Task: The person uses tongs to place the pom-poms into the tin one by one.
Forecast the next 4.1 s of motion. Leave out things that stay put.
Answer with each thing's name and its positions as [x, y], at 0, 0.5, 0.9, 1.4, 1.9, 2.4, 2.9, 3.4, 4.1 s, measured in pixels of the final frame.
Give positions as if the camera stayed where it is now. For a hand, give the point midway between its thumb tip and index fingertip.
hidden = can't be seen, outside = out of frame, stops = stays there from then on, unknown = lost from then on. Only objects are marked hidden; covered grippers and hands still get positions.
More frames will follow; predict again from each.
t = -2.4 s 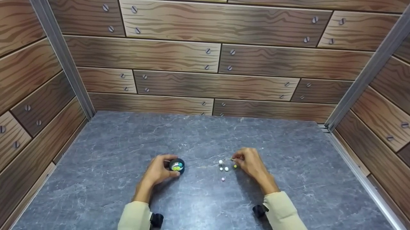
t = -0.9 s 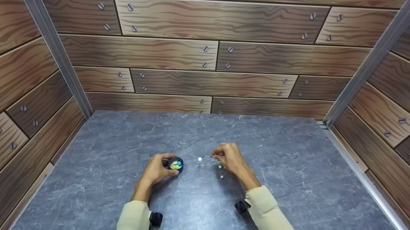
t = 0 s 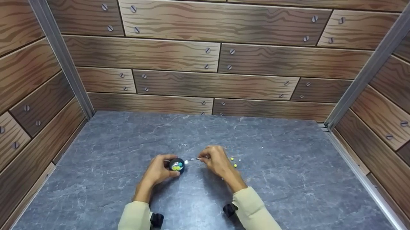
small metal tongs: [197, 160] [192, 160] [204, 159] [217, 162] [215, 163] [200, 158] [186, 159] [191, 158] [223, 162]
white pom-pom: [186, 162] [204, 167] [204, 167] [204, 167] [206, 167] [190, 160] [176, 162] hidden hidden
right hand: [206, 160] [201, 160] [212, 160] [223, 164] [223, 165] [209, 160] [194, 160] [200, 159] [229, 163]

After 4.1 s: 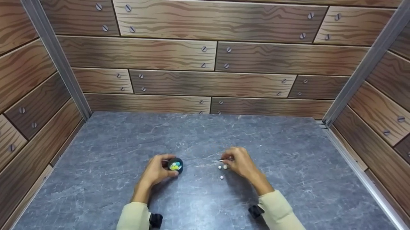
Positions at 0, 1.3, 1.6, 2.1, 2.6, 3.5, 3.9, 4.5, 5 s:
small metal tongs: [221, 160] [236, 164] [236, 164] [235, 161] [230, 160] [212, 157] [200, 158] [190, 159] [190, 160]
white pom-pom: [225, 167] [225, 167] [225, 167] [224, 165] [220, 162] [201, 161] [190, 161] [180, 163] hidden
right hand: [228, 162] [242, 166] [243, 166] [242, 163] [238, 161] [220, 159] [209, 158] [199, 160] [199, 161]

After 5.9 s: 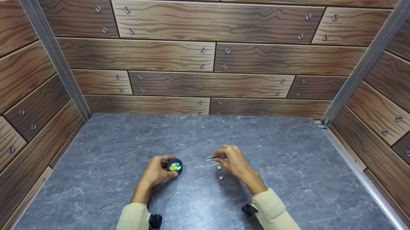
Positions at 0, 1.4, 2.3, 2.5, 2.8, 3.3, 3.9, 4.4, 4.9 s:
small metal tongs: [213, 158] [228, 164] [229, 165] [229, 165] [229, 165] [229, 164] [226, 163] [218, 162] [208, 160]
small white pom-pom: [219, 167] [219, 167] [219, 167] [219, 167] [219, 167] [219, 167] [216, 166] [208, 165] [198, 164]
right hand: [221, 161] [236, 166] [236, 167] [237, 167] [237, 166] [237, 165] [234, 165] [227, 163] [217, 161]

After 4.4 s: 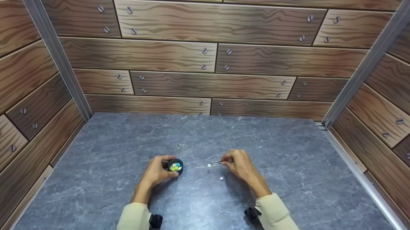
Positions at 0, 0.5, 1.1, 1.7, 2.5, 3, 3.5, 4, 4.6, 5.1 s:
small metal tongs: [219, 162] [209, 161] [195, 161] [189, 161] [202, 156] [219, 156] [236, 159] [243, 162] [243, 162] [237, 161]
small white pom-pom: [209, 165] [199, 164] [185, 164] [180, 164] hidden hidden hidden hidden hidden hidden
right hand: [227, 164] [218, 162] [204, 162] [199, 161] [210, 158] [226, 159] [244, 161] [250, 164] [250, 165] [245, 163]

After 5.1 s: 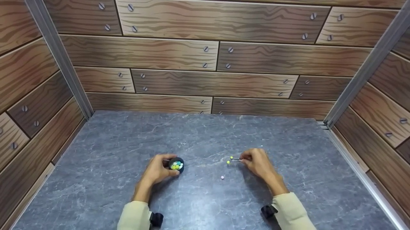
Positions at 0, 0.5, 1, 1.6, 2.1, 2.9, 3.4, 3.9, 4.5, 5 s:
small metal tongs: [238, 160] [234, 159] [225, 158] [212, 157] [202, 156] [186, 159] [183, 160] [197, 156] [219, 159] [230, 168]
yellow pom-pom: [229, 162] [223, 161] [214, 161] [203, 160] [191, 160] [176, 163] hidden hidden hidden hidden
right hand: [246, 162] [241, 161] [233, 160] [221, 159] [210, 158] [194, 160] [192, 161] [205, 158] [225, 161] [235, 169]

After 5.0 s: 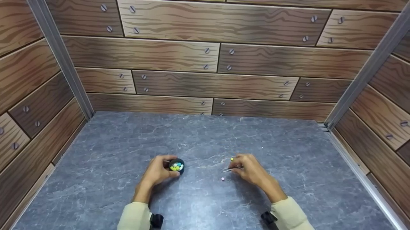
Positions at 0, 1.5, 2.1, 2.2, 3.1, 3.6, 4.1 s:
small metal tongs: [230, 169] [232, 175] [228, 171] [227, 170] [210, 164] [197, 162] [188, 162]
pink pom-pom: [223, 179] [223, 178] [218, 175] [217, 174] [200, 166] [188, 164] [178, 164]
right hand: [236, 171] [238, 176] [235, 172] [234, 172] [217, 165] [204, 162] [194, 163]

